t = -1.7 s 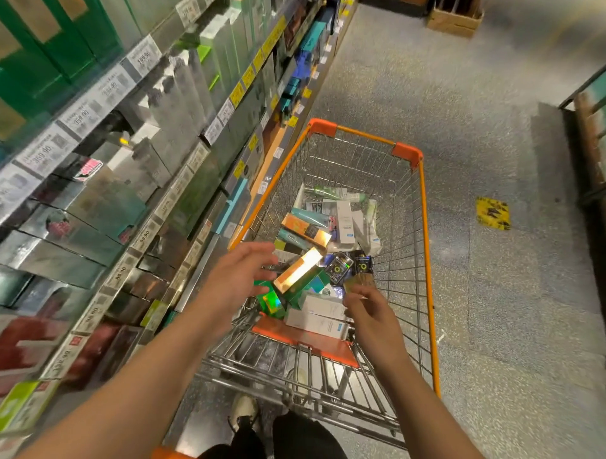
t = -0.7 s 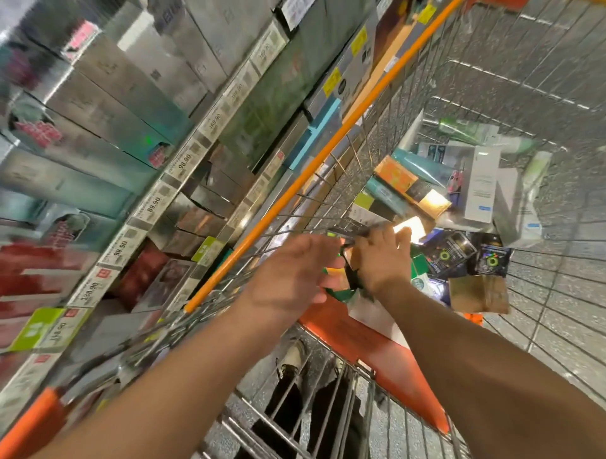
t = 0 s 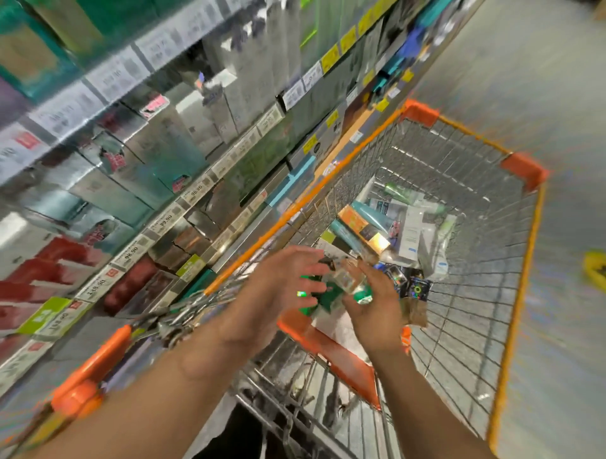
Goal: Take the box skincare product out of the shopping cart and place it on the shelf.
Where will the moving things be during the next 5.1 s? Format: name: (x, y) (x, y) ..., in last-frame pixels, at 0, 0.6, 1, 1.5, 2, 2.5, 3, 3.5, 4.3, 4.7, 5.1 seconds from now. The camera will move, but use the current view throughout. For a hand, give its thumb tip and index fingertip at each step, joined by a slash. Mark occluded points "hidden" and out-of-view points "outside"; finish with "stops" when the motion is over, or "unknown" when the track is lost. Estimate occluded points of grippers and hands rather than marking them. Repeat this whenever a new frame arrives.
orange-bronze L'Oreal skincare box: (348, 281) (314, 259) outside hidden hidden hidden hidden hidden hidden hidden hidden
left hand: (317, 252)/(326, 255) (338, 242)/(306, 164) (64, 238)/(7, 87) unknown
right hand: (346, 297)/(357, 263) (302, 261)/(320, 187) outside unknown

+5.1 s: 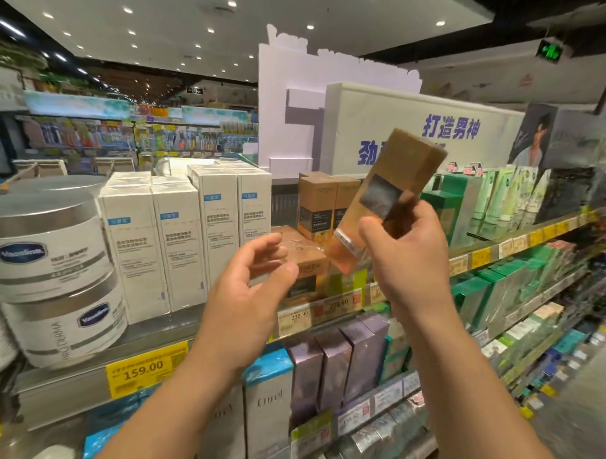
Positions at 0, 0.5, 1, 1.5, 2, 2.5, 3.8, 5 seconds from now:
orange-bronze L'Oreal skincare box: (383, 201) (353, 210) (340, 222) (337, 224) stops
left hand: (300, 264)/(287, 237) (284, 258)/(278, 239) (287, 268)/(288, 249) (287, 269)/(289, 253) (289, 273)/(289, 256) (246, 323)/(259, 299) outside outside
right hand: (362, 216)/(375, 203) (333, 225)/(349, 213) (324, 238)/(335, 224) (325, 238)/(331, 230) (321, 236)/(330, 226) (358, 265)/(363, 258) unknown

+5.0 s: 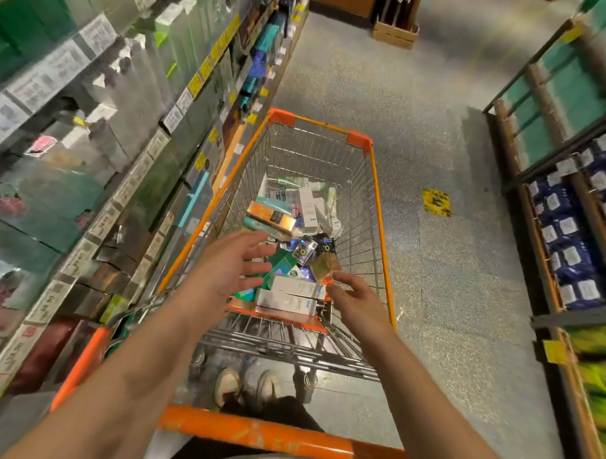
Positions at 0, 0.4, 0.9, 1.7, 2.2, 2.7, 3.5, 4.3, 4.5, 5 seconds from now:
tall white skincare box with blue label: (298, 288) (298, 288) (279, 286) (297, 247) (306, 199) (165, 183) hidden hidden hidden hidden
left hand: (264, 234)/(269, 235) (261, 235)/(265, 239) (253, 242)/(260, 246) (270, 249)/(279, 255) (265, 207)/(284, 219) (136, 216)/(132, 215) unknown
right hand: (330, 284)/(332, 274) (297, 283)/(304, 277) (286, 292)/(293, 273) (287, 242)/(302, 233) (296, 181)/(333, 174) (161, 152)/(230, 132) unknown

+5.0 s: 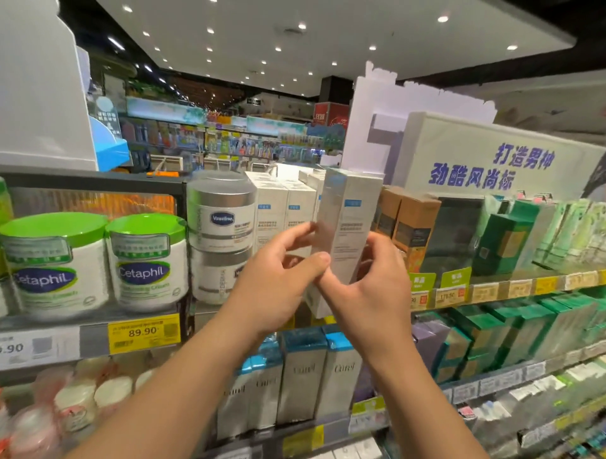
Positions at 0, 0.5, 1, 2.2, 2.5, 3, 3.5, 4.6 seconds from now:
tall white skincare box with blue label: (343, 241) (348, 217) (359, 230) (360, 233) (358, 236) (358, 236) (358, 236) hidden
left hand: (330, 253)/(317, 219) (328, 230)/(330, 207) (348, 239)/(347, 219) (357, 243)/(350, 226) (352, 244)/(346, 225) (353, 296)/(353, 273) (410, 422)/(423, 404) outside
right hand: (317, 260)/(341, 238) (337, 213)/(358, 209) (348, 233)/(367, 228) (352, 242)/(372, 225) (355, 247)/(390, 226) (377, 299)/(398, 278) outside/(485, 420) unknown

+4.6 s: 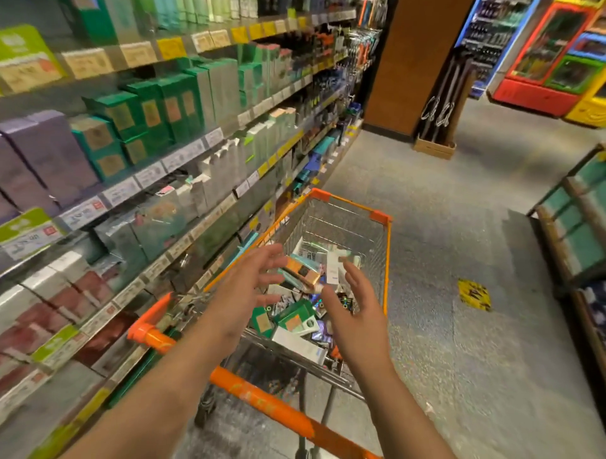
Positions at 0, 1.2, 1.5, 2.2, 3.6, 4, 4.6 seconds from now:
tall white skincare box with blue label: (299, 345) (299, 345) (299, 345) (295, 343) (301, 320) (302, 277) (209, 189)
left hand: (264, 245)/(283, 246) (276, 251)/(284, 258) (280, 266)/(284, 270) (284, 268)/(285, 273) (290, 257)/(293, 260) (282, 244)/(285, 242) (192, 187)/(193, 157)
right hand: (323, 287)/(340, 261) (309, 324)/(320, 323) (303, 330)/(314, 334) (298, 347)/(319, 345) (302, 314)/(321, 311) (294, 271)/(315, 262) (199, 165)/(219, 153)

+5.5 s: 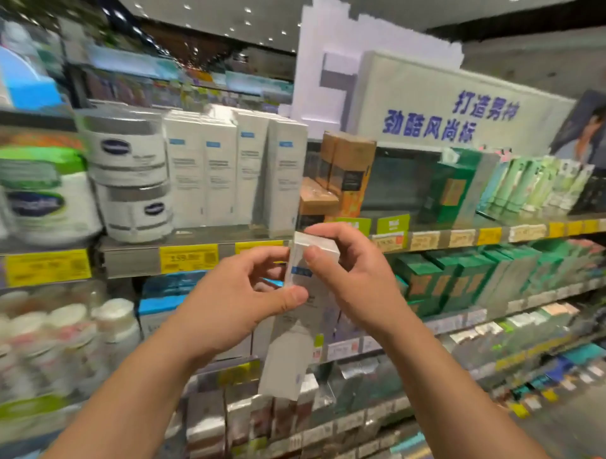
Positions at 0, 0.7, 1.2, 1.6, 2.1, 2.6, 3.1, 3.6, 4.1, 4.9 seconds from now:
tall white skincare box with blue label: (299, 317) (251, 193) (255, 161) (259, 173) (265, 181) (264, 179) (264, 179) (264, 179) hidden hidden
left hand: (312, 300)/(306, 261) (226, 208)/(217, 164) (226, 202)/(223, 168) (238, 200)/(232, 172) (248, 199)/(238, 169) (249, 198)/(238, 167) (288, 243)/(292, 215) (425, 369)/(428, 339) outside outside
right hand: (308, 250)/(306, 236) (203, 113)/(233, 117) (223, 100)/(242, 98) (238, 123)/(245, 107) (254, 142)/(245, 107) (243, 135)/(248, 90) (292, 186)/(296, 158) (442, 348)/(449, 317) outside outside

